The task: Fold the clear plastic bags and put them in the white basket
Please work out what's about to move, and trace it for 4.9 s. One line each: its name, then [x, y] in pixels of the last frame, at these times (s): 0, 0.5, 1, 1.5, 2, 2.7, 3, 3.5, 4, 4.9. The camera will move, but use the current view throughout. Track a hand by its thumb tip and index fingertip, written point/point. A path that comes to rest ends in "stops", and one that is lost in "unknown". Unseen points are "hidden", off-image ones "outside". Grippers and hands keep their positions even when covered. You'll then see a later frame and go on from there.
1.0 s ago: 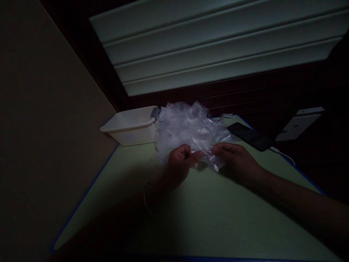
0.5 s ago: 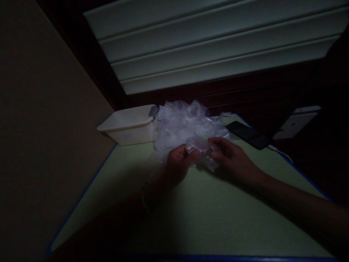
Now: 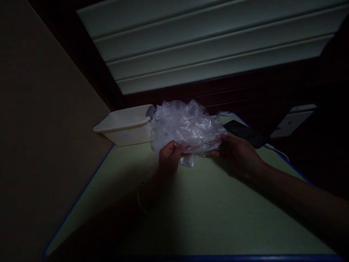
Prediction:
clear plastic bag: [200, 140] [201, 154] [205, 145] [203, 151] [198, 148] [190, 156] [193, 164] [203, 171] [209, 173] [212, 174]
left hand: [186, 143]/[182, 148] [184, 143]/[186, 148] [197, 162]/[197, 159] [196, 154]/[199, 151] [190, 147]/[190, 152] [183, 144]/[180, 145] [178, 146]/[176, 141] [202, 174]/[199, 173] [204, 183]/[200, 178] [210, 200]/[213, 194]
right hand: [219, 137]/[218, 137] [207, 153]/[205, 146] [215, 136]/[214, 144] [216, 135]/[215, 144] [228, 130]/[230, 129] [206, 172]/[200, 172] [212, 184]/[209, 188] [212, 188]/[211, 193] [233, 159]/[239, 164] [212, 159]/[208, 152]

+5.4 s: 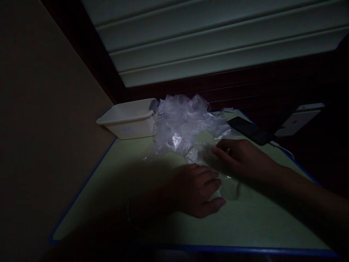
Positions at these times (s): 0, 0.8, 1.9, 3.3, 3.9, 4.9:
clear plastic bag: [215, 170] [215, 169] [213, 171] [220, 187] [214, 186] [215, 187]
left hand: [223, 203]/[220, 187] [196, 161]/[197, 150] [183, 152]/[184, 146] [204, 191]/[214, 180] [182, 164]/[180, 165] [178, 162]/[184, 159]
right hand: [214, 151]/[218, 157] [212, 181]/[204, 172] [218, 213]/[217, 212] [208, 163]/[199, 149] [209, 172]/[198, 155] [208, 173]/[198, 156]

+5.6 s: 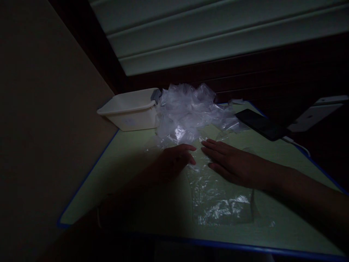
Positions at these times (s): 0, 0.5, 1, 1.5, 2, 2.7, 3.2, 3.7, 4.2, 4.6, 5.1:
left hand: [192, 155]/[196, 151] [192, 166]/[201, 162] [197, 178]/[207, 172] [198, 182]/[206, 168] [199, 182]/[206, 167] [198, 182]/[207, 168] [198, 181]/[206, 164] [198, 178]/[204, 166] [198, 174]/[202, 164] [197, 170]/[199, 169] [197, 175]/[201, 172]
right hand: [211, 167]/[201, 150] [212, 167]/[202, 149] [216, 166]/[203, 147] [218, 165]/[207, 157] [218, 172]/[207, 169] [210, 164]/[213, 171] [214, 170]/[203, 163] [210, 168]/[209, 170] [208, 163]/[211, 172] [210, 164]/[213, 171] [212, 156]/[211, 163]

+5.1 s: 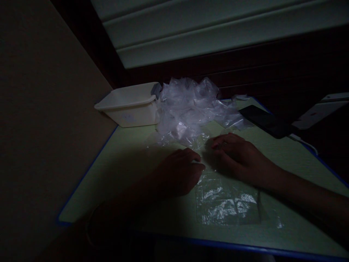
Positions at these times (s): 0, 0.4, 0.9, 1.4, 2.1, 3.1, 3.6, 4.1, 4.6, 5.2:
left hand: [200, 173]/[203, 170] [201, 172]/[203, 169] [192, 148]/[192, 149] [194, 162]/[203, 153] [198, 174]/[206, 159] [199, 174]/[205, 143] [199, 175]/[209, 156] [197, 175]/[215, 167] [194, 161]/[201, 150] [198, 171]/[205, 158]
right hand: [216, 154]/[215, 161] [215, 173]/[207, 175] [215, 173]/[205, 174] [216, 174]/[206, 175] [217, 162]/[210, 164] [218, 161]/[204, 149] [218, 160]/[211, 155] [220, 161]/[210, 161] [218, 163]/[216, 168] [220, 161]/[216, 160]

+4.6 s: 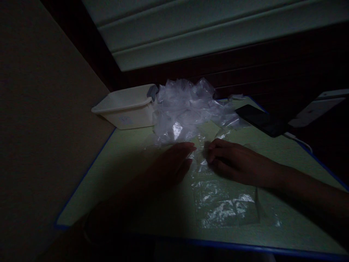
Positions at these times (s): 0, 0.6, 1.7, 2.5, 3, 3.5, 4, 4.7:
left hand: [190, 162]/[197, 150] [194, 171]/[202, 158] [189, 167]/[196, 155] [204, 187]/[207, 179] [203, 188]/[209, 178] [203, 190]/[209, 177] stops
right hand: [214, 163]/[212, 168] [215, 161]/[212, 160] [218, 164]/[206, 157] [219, 166]/[207, 157] [216, 167]/[207, 159] [217, 161]/[209, 154] [214, 160]/[208, 154] [212, 166]/[208, 158]

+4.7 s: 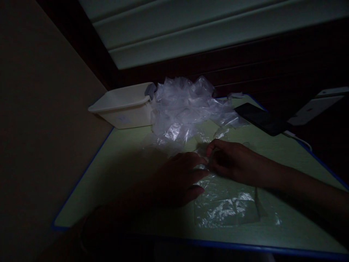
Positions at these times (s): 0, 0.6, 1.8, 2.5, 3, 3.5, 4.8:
left hand: [202, 191]/[209, 176] [202, 191]/[209, 176] [204, 194]/[211, 175] [203, 196]/[211, 175] [203, 197]/[211, 175] [202, 195]/[208, 176] [206, 204]/[213, 176]
right hand: [211, 165]/[207, 157] [213, 162]/[209, 161] [215, 139]/[211, 133] [210, 141]/[207, 129] [212, 154]/[208, 154] [215, 162]/[208, 160] [216, 167]/[207, 166]

